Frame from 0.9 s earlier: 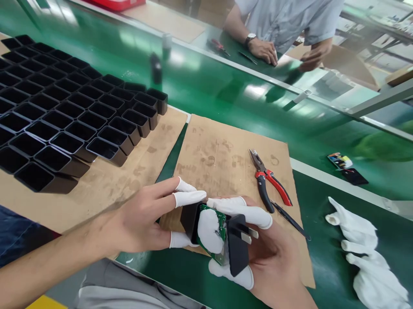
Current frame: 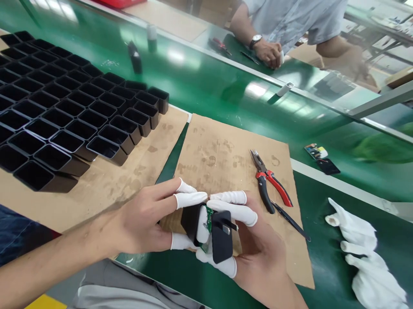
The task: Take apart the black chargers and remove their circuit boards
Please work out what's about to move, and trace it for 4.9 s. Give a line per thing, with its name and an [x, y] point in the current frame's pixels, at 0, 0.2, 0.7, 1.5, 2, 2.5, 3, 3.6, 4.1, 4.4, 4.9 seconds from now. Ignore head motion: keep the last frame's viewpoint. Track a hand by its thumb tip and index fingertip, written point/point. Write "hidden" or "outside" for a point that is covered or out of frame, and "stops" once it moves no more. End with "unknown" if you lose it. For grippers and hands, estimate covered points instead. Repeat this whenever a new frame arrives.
black charger shell: [190, 221] [192, 220] [199, 222] [198, 220] [197, 209] [190, 197] [247, 183] [246, 184] [242, 186] [236, 183] [236, 185]
green circuit board with plug cap: [206, 225] [202, 222] [206, 225] [205, 221] [203, 210] [196, 190] [245, 157] [245, 160] [240, 163] [235, 161] [233, 166]
black tweezers: [292, 221] [292, 221] [292, 221] [292, 221] [292, 221] [292, 221] [292, 221] [289, 219] [286, 217] [285, 216] [333, 237]
left hand: [201, 240]/[216, 198] [202, 240]/[210, 197] [202, 245]/[210, 205] [200, 232]/[209, 205] [200, 227]/[204, 195] [202, 219]/[194, 187] [240, 218]/[220, 189] [264, 208]/[238, 176] [256, 209]/[232, 177] [263, 212]/[234, 177] [257, 214]/[233, 181]
right hand: [195, 252]/[208, 208] [191, 251]/[207, 201] [207, 229]/[218, 195] [206, 229]/[207, 199] [207, 213]/[212, 195] [195, 221]/[198, 202] [248, 208]/[251, 177] [292, 192]/[284, 196] [272, 196]/[273, 201] [289, 223]/[290, 224] [297, 211]/[296, 206]

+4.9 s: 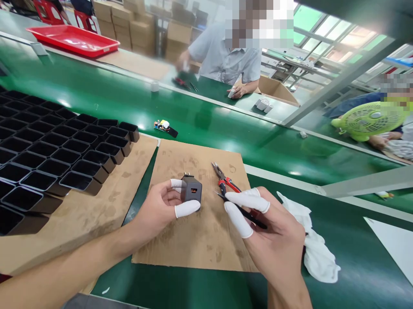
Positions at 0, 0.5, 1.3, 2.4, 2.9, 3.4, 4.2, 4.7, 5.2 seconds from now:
green circuit board with plug cap: [188, 177] [186, 182] [182, 179] [180, 174] [178, 172] [177, 172] [190, 173] [185, 171] [182, 171]
black tweezers: [244, 213] [229, 214] [222, 214] [212, 213] [210, 212] [209, 210] [229, 210] [222, 211] [218, 210]
left hand: [205, 210]/[192, 189] [204, 211]/[190, 193] [199, 209]/[186, 190] [194, 201]/[183, 184] [190, 197]/[184, 185] [189, 197]/[183, 185] [200, 199]/[192, 185] [197, 200]/[188, 184] [193, 196]/[184, 183]
right hand: [229, 201]/[224, 197] [217, 207]/[209, 204] [215, 207]/[208, 210] [203, 204]/[194, 203] [201, 203]/[198, 216] [200, 202]/[194, 212] [218, 199]/[209, 193] [216, 201]/[204, 202] [209, 200]/[204, 192]

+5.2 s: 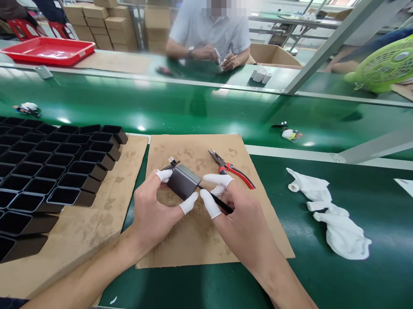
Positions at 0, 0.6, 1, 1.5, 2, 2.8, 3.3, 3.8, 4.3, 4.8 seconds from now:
black charger shell: [184, 182] [181, 183] [180, 182] [174, 173] [186, 181] [184, 190] [184, 191] [182, 188] [179, 187] [179, 187]
green circuit board with plug cap: [174, 166] [169, 164] [168, 165] [166, 159] [184, 165] [177, 172] [177, 172] [174, 170] [170, 169] [169, 169]
black tweezers: [217, 201] [212, 201] [212, 202] [218, 195] [229, 197] [233, 206] [224, 205] [215, 202] [209, 204] [209, 203]
left hand: [190, 190]/[178, 178] [184, 188]/[176, 176] [184, 188]/[176, 176] [186, 185]/[174, 172] [199, 199]/[187, 177] [195, 200]/[184, 187] [194, 201]/[182, 186] [189, 197]/[176, 181] [185, 193]/[171, 180] [186, 193]/[171, 182]
right hand: [207, 192]/[201, 184] [197, 193]/[182, 190] [196, 194]/[181, 190] [207, 188]/[195, 180] [216, 188]/[205, 175] [215, 197]/[208, 197] [215, 193]/[206, 200] [208, 194]/[210, 208] [202, 195]/[198, 210] [200, 193]/[197, 211]

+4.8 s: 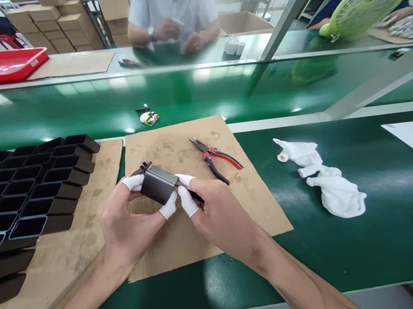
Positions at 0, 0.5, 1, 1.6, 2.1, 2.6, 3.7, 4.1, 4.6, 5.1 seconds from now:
black charger shell: [159, 185] [162, 178] [160, 182] [166, 177] [162, 177] [161, 186] [154, 184] [153, 179] [158, 186] [160, 183]
green circuit board with plug cap: [143, 168] [155, 162] [144, 164] [170, 171] [167, 171] [163, 177] [154, 175] [151, 169] [159, 175] [161, 170]
black tweezers: [193, 195] [209, 183] hidden hidden hidden hidden hidden hidden hidden hidden
left hand: [167, 189]/[149, 181] [175, 192]/[159, 174] [167, 188]/[155, 176] [170, 194]/[155, 178] [165, 192]/[156, 183] [173, 196]/[156, 188] [163, 193]/[147, 190] [163, 194]/[147, 190] [119, 160]/[128, 158] [125, 161]/[131, 169]
right hand: [182, 186]/[181, 206] [195, 177]/[180, 171] [172, 193]/[166, 169] [173, 186]/[160, 172] [173, 185]/[166, 179] [170, 186]/[154, 183] [169, 190]/[157, 193] [171, 192]/[158, 194] [170, 191]/[161, 188] [166, 194]/[160, 176]

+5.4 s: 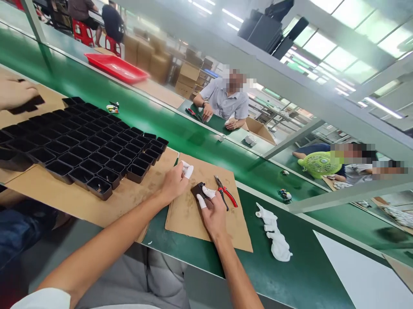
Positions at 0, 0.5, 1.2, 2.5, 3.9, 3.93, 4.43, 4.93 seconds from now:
black charger shell: [199, 191] [222, 200] [204, 194] [198, 191] [194, 193] [194, 193] [190, 193] [175, 179]
green circuit board with plug cap: [203, 185] [208, 188] [216, 190] [211, 190] [206, 192] [206, 192] [211, 196] [215, 199]
red and black pliers: [223, 191] [223, 191] [223, 191] [242, 202] [220, 206] [221, 206] [225, 209] [236, 211]
left hand: [191, 168]/[189, 173] [193, 176]/[191, 178] [202, 203]/[206, 191] [196, 199]/[207, 188] [188, 196]/[203, 187] [188, 197]/[204, 187] [188, 193]/[192, 189] [186, 188]/[179, 176]
right hand: [203, 194]/[205, 189] [222, 204]/[215, 195] [208, 193]/[211, 187] [243, 202]/[245, 213] [210, 213]/[216, 217] [210, 214]/[217, 218] [212, 212]/[216, 215] [219, 206]/[221, 209]

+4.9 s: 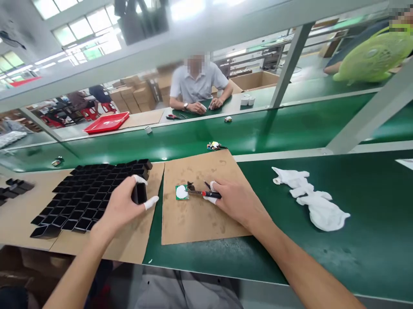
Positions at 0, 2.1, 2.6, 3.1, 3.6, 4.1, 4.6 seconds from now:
black charger shell: [140, 192] [153, 236] [145, 226] [144, 228] [147, 228] [144, 230] [144, 231]
green circuit board with plug cap: [183, 192] [168, 189] stops
red and black pliers: [206, 195] [198, 174] stops
green circuit board with plug cap: [214, 146] [161, 167] [161, 192] [132, 206] [125, 215] stops
left hand: [155, 195]/[146, 187] [157, 242]/[156, 217] [148, 233]/[145, 213] [151, 241]/[143, 213] [153, 240]/[145, 212] stops
right hand: [213, 195]/[214, 197] [172, 170]/[164, 161] [166, 198]/[174, 190] [153, 219]/[155, 196] [152, 243]/[140, 208] [148, 243]/[139, 210] [150, 240]/[137, 211]

